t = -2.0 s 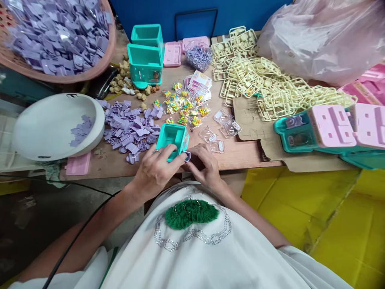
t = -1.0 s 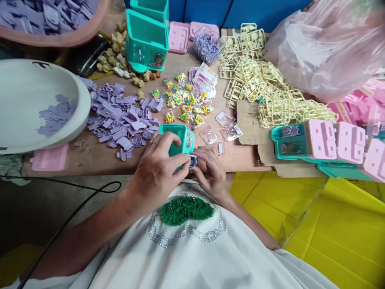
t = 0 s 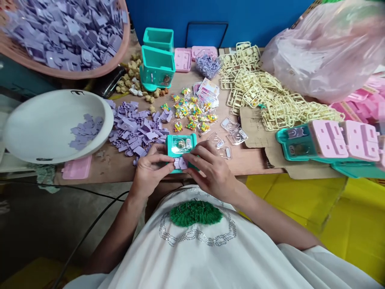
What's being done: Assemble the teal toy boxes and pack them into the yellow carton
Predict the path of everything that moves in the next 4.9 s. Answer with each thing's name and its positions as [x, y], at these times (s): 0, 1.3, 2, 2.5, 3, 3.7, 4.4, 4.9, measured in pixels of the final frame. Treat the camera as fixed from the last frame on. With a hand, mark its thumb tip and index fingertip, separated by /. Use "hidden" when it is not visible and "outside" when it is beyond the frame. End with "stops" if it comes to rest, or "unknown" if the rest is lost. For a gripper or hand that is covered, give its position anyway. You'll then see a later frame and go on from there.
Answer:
teal toy box: [181, 152] [184, 160] [195, 154] [197, 147] [197, 149] [192, 161] [189, 150] [188, 151]
purple plastic latch: [180, 163] [174, 162] [185, 154] [185, 147] [186, 144] [184, 154] [186, 145] [185, 145]
small purple pin: hidden hidden hidden hidden [213, 53] [185, 129] [188, 142] [186, 141]
left hand: [176, 164]/[174, 162] [177, 154]/[170, 141] [184, 139]/[188, 133] [188, 159]/[191, 144] [188, 159]/[180, 135] [188, 132]/[181, 128] [203, 154]/[186, 135] [204, 154]/[185, 136]
right hand: [184, 168]/[177, 160] [177, 183]/[173, 158] [232, 51]/[224, 50] [208, 39]/[214, 62] [210, 56]/[210, 56] [188, 130]/[184, 136] [183, 147]/[192, 145] [189, 144]/[192, 147]

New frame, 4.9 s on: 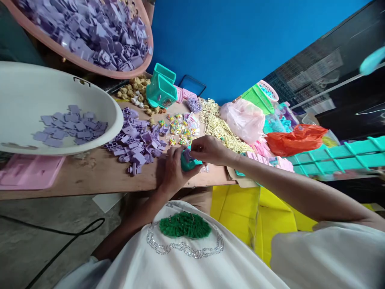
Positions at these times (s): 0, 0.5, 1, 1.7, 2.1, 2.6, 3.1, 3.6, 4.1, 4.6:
teal toy box: [190, 160] [191, 159] [191, 159] [191, 159] [191, 159] [191, 159] [189, 158] [202, 170] [191, 174] [192, 165]
purple plastic latch: [187, 155] [188, 154] [189, 155] [188, 155] [188, 154] [188, 154] [187, 155] [196, 171] [184, 186] [183, 176]
left hand: [200, 164]/[188, 148] [200, 164]/[188, 147] [201, 165]/[188, 147] [202, 165]/[188, 147] [199, 166]/[188, 147] [201, 166]/[187, 148] [200, 165]/[187, 146] [201, 183]/[197, 161] [182, 186]/[183, 157] [182, 174]/[185, 146]
right hand: [191, 154]/[196, 157] [189, 154]/[198, 155] [191, 154]/[195, 157] [188, 155]/[195, 157] [187, 153]/[196, 154] [191, 154]/[195, 156] [191, 154]/[195, 156] [212, 175]/[206, 152] [192, 185]/[200, 158] [192, 141]/[193, 140]

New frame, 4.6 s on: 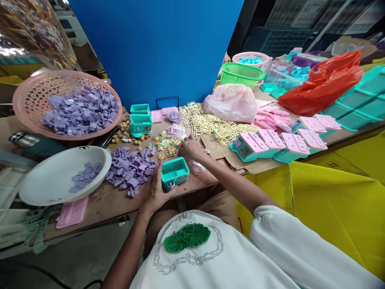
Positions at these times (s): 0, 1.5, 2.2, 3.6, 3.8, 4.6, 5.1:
teal toy box: [175, 173] [175, 172] [181, 166] stops
packet of colorful beads: [180, 147] [177, 168] stops
bunch of cream plastic part frames: hidden [206, 126] [173, 170] [189, 149] [181, 151] [146, 160] [148, 166]
left hand: [174, 184]/[162, 160] [173, 180]/[162, 160] [176, 167]/[177, 162] [179, 150]/[179, 147] [183, 151]/[175, 142] [146, 163]/[144, 148] [145, 161]/[147, 147]
right hand: [179, 151]/[181, 149] [204, 120]/[205, 128] [209, 147]/[206, 148] [202, 148]/[205, 145] [193, 159]/[192, 156] [214, 141]/[210, 137] [213, 118]/[211, 117]

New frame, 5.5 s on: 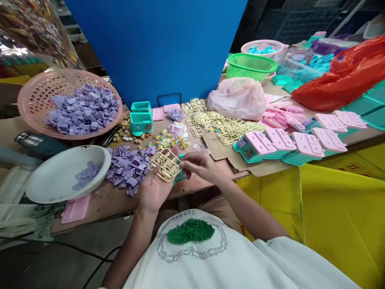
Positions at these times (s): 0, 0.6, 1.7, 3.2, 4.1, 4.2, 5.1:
teal toy box: [179, 172] [179, 172] [179, 172] [179, 172] [179, 172] [179, 172] [172, 167]
bunch of cream plastic part frames: [165, 165] [163, 170] [151, 178] [168, 169] [162, 161] [162, 153] [171, 165]
left hand: [160, 162]/[164, 147] [166, 162]/[163, 151] [145, 166]/[149, 155] [156, 158]/[161, 153] [129, 155]/[161, 137] [123, 152]/[158, 134] [173, 176]/[159, 157]
right hand: [179, 167]/[181, 170] [171, 167]/[175, 176] [206, 123]/[207, 123] [189, 168]/[180, 168] [160, 164]/[169, 158] unknown

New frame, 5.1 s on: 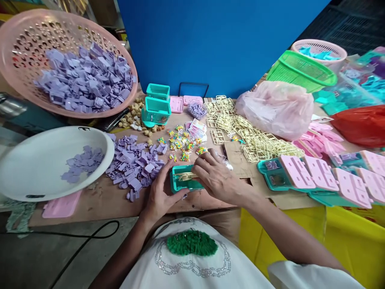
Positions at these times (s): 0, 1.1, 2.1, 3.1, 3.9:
teal toy box: [186, 178] [193, 178] [192, 180] [195, 189] [196, 187]
small sticker sheet: [197, 128] [197, 128] [209, 119] hidden hidden
left hand: [186, 189]/[173, 160] [183, 176]/[188, 173] [182, 178]/[186, 175] [188, 179]/[187, 171] [185, 171]/[186, 168]
right hand: [192, 174]/[194, 176] [207, 134]/[206, 136] [207, 117]/[209, 121] [301, 160]/[296, 159] [197, 170]/[196, 173]

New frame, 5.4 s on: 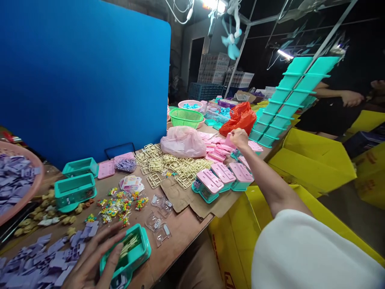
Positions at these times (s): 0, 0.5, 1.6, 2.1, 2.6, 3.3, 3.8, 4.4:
teal toy box: [126, 255] [114, 287] [120, 268] [116, 280] [151, 260] [176, 259] [279, 163] [259, 158]
pink box lid: [231, 141] [121, 256] [113, 259] [112, 260] [160, 242] [187, 259] [288, 156] [260, 152]
left hand: [118, 247]/[123, 236] [129, 236]/[130, 220] [105, 278]/[104, 246] [106, 270]/[105, 244] [134, 266]/[131, 222] [166, 271]/[155, 212] [190, 198]/[174, 174] [141, 253]/[130, 236]
right hand: [223, 128]/[224, 131] [149, 276]/[126, 262] [120, 278]/[106, 249] [123, 283]/[109, 247] outside/[137, 233] outside/[189, 218] [274, 159]/[294, 155] [258, 136]/[278, 137]

